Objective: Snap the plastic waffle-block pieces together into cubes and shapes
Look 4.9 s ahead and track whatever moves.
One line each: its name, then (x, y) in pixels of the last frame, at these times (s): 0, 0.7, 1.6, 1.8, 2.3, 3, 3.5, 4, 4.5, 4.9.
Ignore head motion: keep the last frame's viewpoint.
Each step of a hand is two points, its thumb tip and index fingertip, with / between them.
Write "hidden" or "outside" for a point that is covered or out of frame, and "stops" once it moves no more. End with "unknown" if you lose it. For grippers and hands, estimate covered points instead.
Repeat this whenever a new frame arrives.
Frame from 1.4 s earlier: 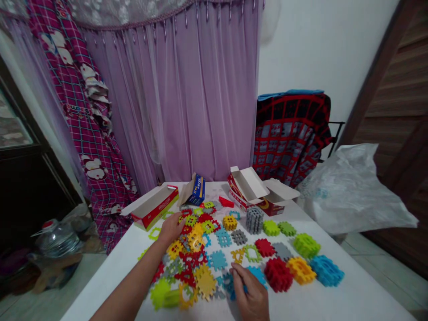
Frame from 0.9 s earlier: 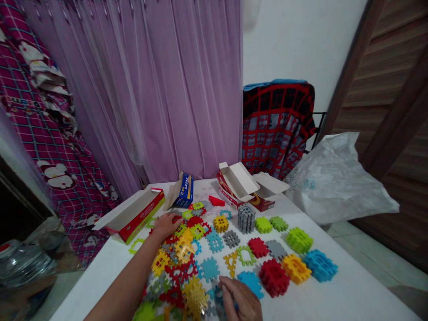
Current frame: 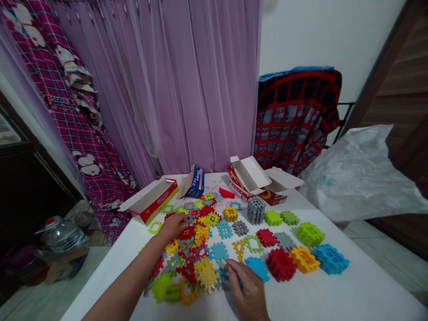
gray waffle tile with cutouts: (188, 219) (216, 259) (226, 276) (223, 265) (222, 265) (254, 220) (255, 196) (254, 199) stops
left hand: (186, 226)/(187, 226) (211, 253)/(209, 256) (212, 259)/(211, 259) (216, 261)/(218, 256) (219, 263)/(214, 261) (205, 262)/(206, 256) (181, 269)/(182, 255) stops
right hand: (232, 269)/(225, 263) (223, 260)/(219, 255) (240, 260)/(231, 249) (231, 266)/(226, 252) (232, 266)/(230, 250) (260, 240)/(248, 216) (261, 209)/(250, 192) (262, 210)/(251, 193) (262, 209)/(251, 194) (266, 206)/(252, 189)

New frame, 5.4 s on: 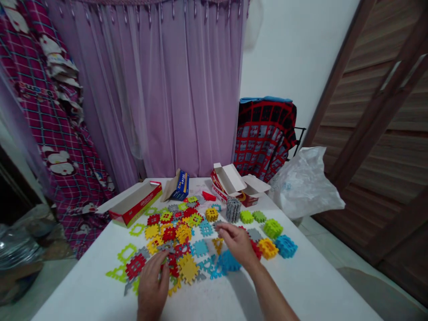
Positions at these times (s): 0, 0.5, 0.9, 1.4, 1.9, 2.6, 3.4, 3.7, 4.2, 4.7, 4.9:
gray waffle tile with window holes: (173, 208) (173, 208) (173, 208) (176, 208) (180, 219) (203, 230) (204, 240) (203, 237) (219, 226) (234, 197) (233, 199)
left hand: (165, 265)/(168, 254) (168, 231)/(170, 227) (177, 210)/(171, 206) (177, 214)/(173, 206) (179, 213)/(180, 216) (202, 233)/(196, 236) (202, 242)/(195, 246) (201, 242)/(194, 247) (195, 249)/(192, 250) (155, 272)/(156, 258) (154, 273)/(154, 258)
right hand: (220, 229)/(215, 228) (230, 218)/(225, 215) (236, 216)/(232, 213) (237, 215)/(233, 212) (227, 217)/(222, 216) (210, 232)/(208, 218) (211, 230)/(206, 225) (208, 248)/(203, 227) (219, 238)/(214, 219) (238, 205)/(233, 193) (239, 207)/(232, 195)

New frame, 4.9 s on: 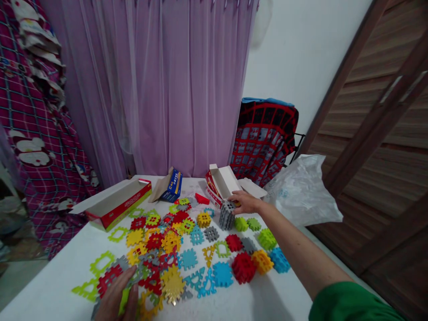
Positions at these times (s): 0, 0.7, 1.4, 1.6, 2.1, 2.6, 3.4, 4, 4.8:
solid gray waffle tile: hidden hidden hidden hidden (193, 203) (191, 204) (187, 206) (172, 233) (168, 285)
left hand: (132, 289)/(134, 271) (132, 289)/(135, 272) (147, 271)/(150, 257) (171, 236)/(173, 227) (195, 207)/(190, 197) (195, 209)/(194, 203) (178, 209)/(184, 203) (155, 242)/(157, 237) (162, 293)/(156, 292)
right hand: (234, 213)/(227, 200) (235, 213)/(227, 197) (236, 232)/(228, 230) (249, 227)/(242, 224) (258, 221)/(251, 220) (260, 221)/(252, 220) (263, 220)/(255, 219) (249, 225)/(243, 222) (185, 309)/(185, 271)

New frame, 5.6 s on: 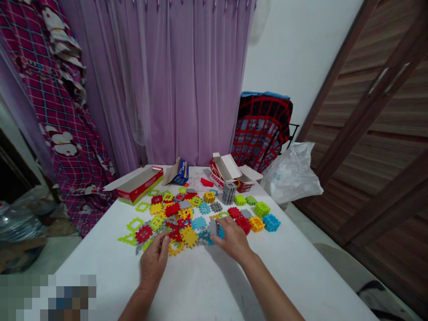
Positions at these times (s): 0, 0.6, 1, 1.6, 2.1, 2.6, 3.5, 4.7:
solid gray waffle tile: (213, 228) (209, 214) (204, 217) (197, 217) (196, 211) (203, 213) (184, 206) (202, 214)
left hand: (167, 237)/(167, 235) (159, 236)/(160, 232) stops
right hand: (213, 237)/(215, 223) (210, 220)/(211, 213) (205, 224)/(206, 216) (198, 224)/(198, 214) (196, 219)/(196, 209) (205, 219)/(205, 210) (186, 215)/(180, 202) (205, 222)/(199, 211)

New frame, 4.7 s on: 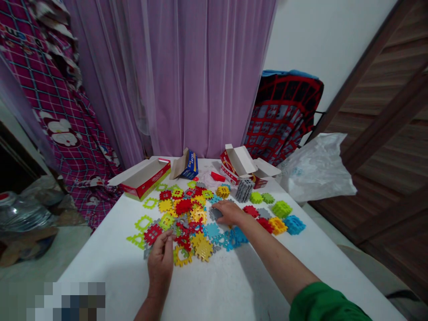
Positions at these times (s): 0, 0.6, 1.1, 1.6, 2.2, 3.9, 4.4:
right hand: (219, 221)/(211, 209) (219, 222)/(210, 211) (223, 203)/(218, 195) (223, 198)/(221, 186) (214, 207)/(212, 206) unknown

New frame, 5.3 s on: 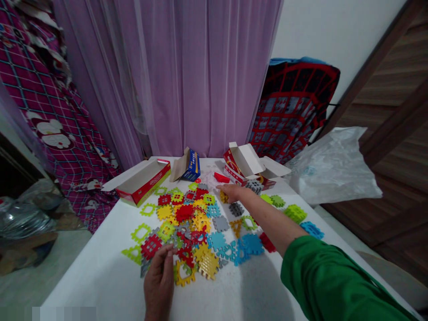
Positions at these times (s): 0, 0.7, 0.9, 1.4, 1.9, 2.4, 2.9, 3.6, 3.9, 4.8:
light blue window waffle tile: (213, 210) (213, 210) (213, 210) (213, 210) (213, 210) (213, 210) (213, 210) (215, 206) (218, 202) (249, 220)
left hand: (171, 253)/(171, 248) (170, 253)/(171, 248) (170, 254)/(171, 248) (171, 254)/(171, 247) (174, 257)/(176, 248) (208, 220)/(207, 219) (211, 210)/(210, 208) (211, 212)/(210, 208) (214, 209)/(214, 205) (242, 227)/(232, 212)
right hand: (231, 204)/(216, 188) (228, 204)/(217, 192) (228, 204)/(216, 192) (225, 192)/(217, 182) (235, 245)/(227, 242) (304, 224)/(292, 216) (338, 211)/(326, 205) (353, 213)/(340, 207) (379, 218)/(366, 212) (255, 222)/(248, 216)

